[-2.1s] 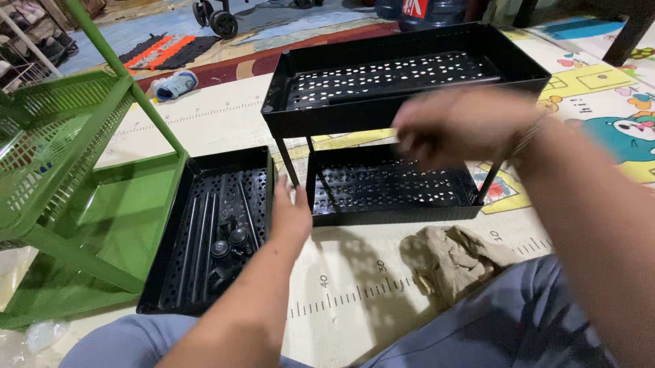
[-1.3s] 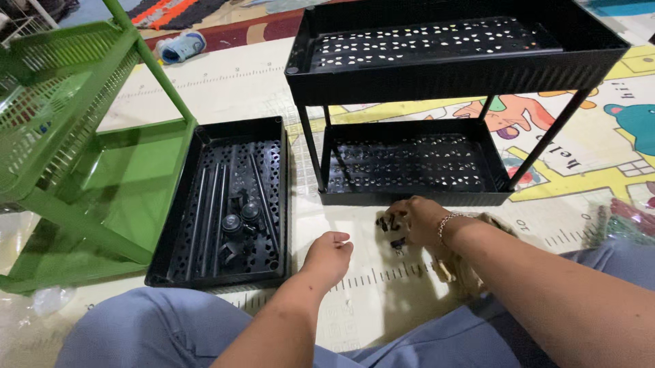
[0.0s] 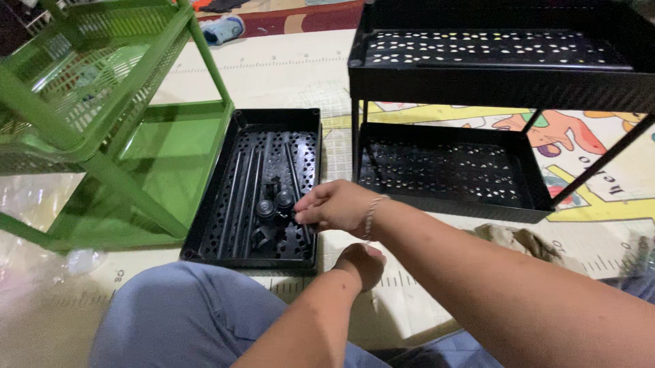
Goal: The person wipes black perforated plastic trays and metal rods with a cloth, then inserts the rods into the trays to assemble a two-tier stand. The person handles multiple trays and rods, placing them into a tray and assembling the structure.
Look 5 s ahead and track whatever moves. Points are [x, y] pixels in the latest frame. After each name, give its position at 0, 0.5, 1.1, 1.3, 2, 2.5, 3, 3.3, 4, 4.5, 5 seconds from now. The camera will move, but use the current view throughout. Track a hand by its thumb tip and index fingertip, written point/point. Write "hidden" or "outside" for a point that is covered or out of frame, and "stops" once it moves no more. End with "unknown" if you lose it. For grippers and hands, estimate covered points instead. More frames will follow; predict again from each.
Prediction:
beige cloth: [522, 245] [522, 245] [522, 245] [522, 245] [522, 245] [522, 245] [522, 245] [522, 245] [500, 271] [473, 197] [487, 184]
black metal rod: hidden hidden hidden hidden [480, 50] [480, 47] [429, 116] [395, 162] [374, 247] [415, 229] [466, 207]
black metal rod: hidden hidden hidden hidden hidden hidden hidden hidden [464, 277] [518, 334] [518, 334]
small black plastic connectors: [299, 215] [291, 235] stops
left hand: [375, 266]/[377, 264] [378, 262]/[383, 256] [380, 255]/[379, 252] [381, 254]/[379, 251] [413, 182]/[413, 179] [456, 94]/[451, 96] [480, 56]/[416, 26] [432, 180]/[418, 162] [387, 242]/[378, 246] [423, 224]/[417, 219] [460, 213]/[455, 232]
right hand: [303, 218]/[303, 213] [294, 216]/[285, 212] [448, 5]/[460, 27] [441, 43]/[481, 52] [437, 108]/[489, 77] [444, 93]/[481, 44] outside [340, 154]/[367, 159] [489, 258]/[493, 206] [461, 173]/[446, 181] [487, 160]/[474, 163]

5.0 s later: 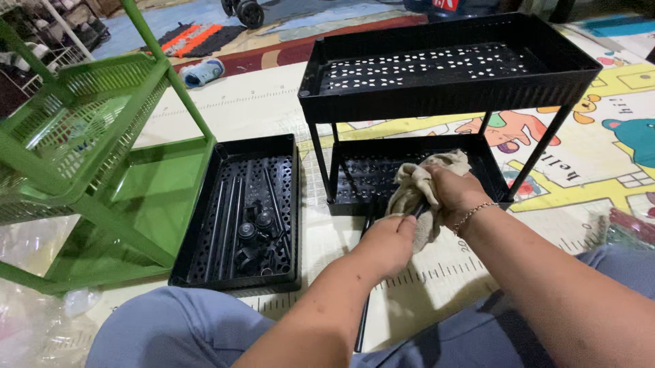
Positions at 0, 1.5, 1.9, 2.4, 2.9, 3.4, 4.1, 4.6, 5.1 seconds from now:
beige cloth: [422, 189] [389, 225] [423, 224] [380, 248] [402, 257] [399, 259] [427, 246] [431, 205] [462, 205]
black metal rod: [418, 212] [343, 185] [308, 174] [303, 189] [211, 169] [242, 220] stops
black metal rod: hidden [351, 266] [351, 266] [351, 266] [351, 266] [351, 266] [352, 226] [391, 226] [433, 225]
left hand: [412, 217]/[413, 235] [326, 167]/[344, 178] [271, 144]/[293, 155] [281, 154]/[302, 163] [231, 183]/[207, 160] [239, 214]/[217, 198] [355, 237]/[349, 240] [429, 231]/[421, 241] [393, 215]/[409, 242]
right hand: [431, 167]/[421, 171] [372, 244]/[375, 216] [402, 227]/[406, 191] [379, 267]/[374, 242] [395, 268]/[406, 233] [396, 265]/[408, 232] [430, 210]/[424, 221] [439, 184]/[426, 186] [485, 171]/[468, 170]

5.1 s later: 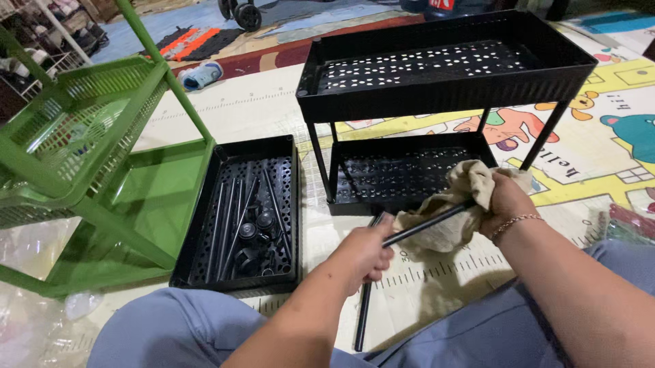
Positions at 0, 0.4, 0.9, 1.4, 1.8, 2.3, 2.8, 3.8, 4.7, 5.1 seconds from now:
beige cloth: [455, 204] [401, 203] [392, 268] [397, 254] [404, 251] [411, 248] [421, 229] [425, 216] [373, 250] [333, 254]
black metal rod: [425, 225] [385, 212] [350, 200] [249, 190] [227, 186] [226, 210] [225, 231] stops
black metal rod: [348, 268] [348, 268] [348, 268] [348, 268] [348, 268] [348, 268] [347, 236] [407, 240] [359, 234] [236, 226]
left hand: [388, 216]/[404, 243] [375, 207]/[366, 209] [361, 196]/[370, 205] [245, 175]/[256, 184] [227, 198]/[218, 198] [264, 199]/[254, 185] [345, 261]/[339, 253] [409, 238]/[408, 265] [350, 190]/[363, 204] [257, 191]/[277, 200]
right hand: [479, 171]/[462, 170] [414, 187]/[403, 189] [369, 257]/[367, 225] [388, 259]/[388, 234] [397, 252]/[401, 230] [400, 246]/[404, 231] [430, 198]/[420, 202] [435, 182]/[424, 188] [360, 250]/[356, 227] [329, 268]/[323, 245]

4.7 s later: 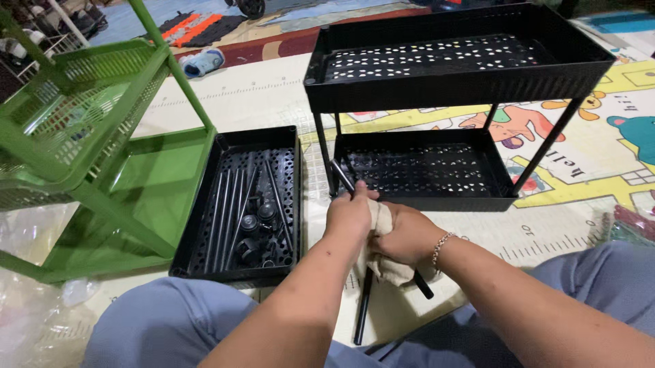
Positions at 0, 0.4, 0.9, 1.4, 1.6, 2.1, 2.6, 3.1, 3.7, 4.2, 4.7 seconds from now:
beige cloth: [383, 245] [337, 250] [310, 275] [368, 286] [394, 284] [350, 307] [351, 310] [391, 290] [383, 279] [416, 250] [426, 240]
black metal rod: [379, 227] [272, 208] [238, 218] [215, 242] [240, 249] [219, 223] [192, 220] [171, 254] stops
black metal rod: [364, 296] [364, 296] [364, 296] [364, 296] [364, 296] [364, 296] [364, 296] [367, 281] [385, 269] [403, 257] [396, 258]
left hand: [361, 184]/[373, 199] [266, 182]/[285, 192] [263, 202]/[281, 204] [230, 211]/[240, 211] [256, 221]/[255, 218] [254, 214]/[254, 210] [220, 224]/[202, 213] [357, 249]/[352, 259] [367, 241]/[365, 237] [393, 272]/[387, 282] [374, 259]/[387, 278]
right hand: [370, 245]/[365, 222] [338, 262]/[331, 239] [305, 272]/[302, 253] [363, 281]/[367, 268] [377, 265]/[387, 244] [358, 325]/[347, 279] [360, 329]/[354, 283] [374, 280]/[389, 258] [398, 232]/[384, 231] [430, 205]/[415, 209] [455, 201]/[434, 202]

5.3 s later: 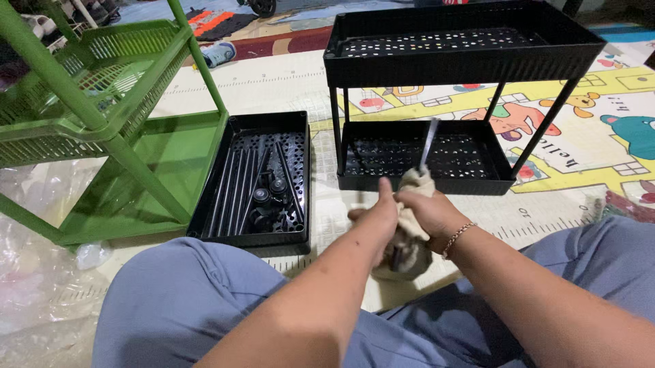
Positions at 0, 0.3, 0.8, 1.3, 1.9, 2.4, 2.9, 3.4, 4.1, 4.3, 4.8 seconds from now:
beige cloth: [409, 225] [402, 227] [402, 232] [485, 223] [535, 213] stops
black perforated tray: [458, 45] [458, 45] [458, 45] [458, 45] [458, 45] [458, 45] [462, 42] [462, 36] [458, 34] [461, 34] [502, 22]
black tray with four upright posts: [423, 156] [423, 156] [423, 156] [423, 156] [423, 156] [423, 156] [435, 185] [435, 186] [430, 189] [431, 190] [440, 172]
black metal rod: [422, 174] [391, 197] [351, 158] [254, 162] [251, 159] [273, 166] stops
left hand: [387, 177]/[352, 208] [385, 165]/[385, 178] [360, 161]/[372, 168] [265, 154]/[267, 162] [272, 183]/[246, 171] [344, 103]/[329, 95] [333, 64]/[333, 74] [335, 51]/[344, 96] [328, 155]/[327, 163] [329, 155]/[329, 164] [362, 172]/[332, 157]
right hand: [397, 191]/[389, 192] [381, 223]/[380, 210] [388, 232]/[383, 219] [466, 236]/[472, 210] [557, 139]/[571, 143] [577, 77]/[563, 88] [604, 48]/[579, 69] [609, 29]/[588, 73] [568, 92]/[549, 123] [562, 95]/[548, 122] [582, 97]/[564, 130]

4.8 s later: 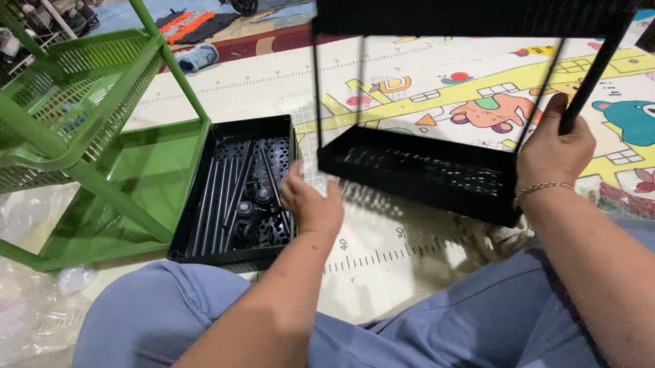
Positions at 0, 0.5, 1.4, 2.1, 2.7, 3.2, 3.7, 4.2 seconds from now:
black perforated tray: [471, 16] [431, 45] [383, 77] [477, 53] [443, 59] [439, 60] [439, 59] [438, 55]
black tray with four upright posts: [422, 174] [412, 164] [375, 190] [443, 162] [416, 168] [413, 174] [414, 174] [404, 172]
left hand: [335, 183]/[303, 168] [412, 223]/[390, 196] [330, 198]/[319, 196] [360, 152]/[349, 146] [312, 109]/[306, 104] [301, 104]/[296, 97] [307, 96]/[299, 87] [306, 99]/[298, 88]
right hand: [557, 95]/[541, 129] [390, 162]/[388, 160] [424, 224]/[421, 215] [366, 212]/[359, 196] [575, 84]/[572, 83] [585, 71]/[560, 88] [586, 80]/[570, 88] [438, 77]/[462, 85]

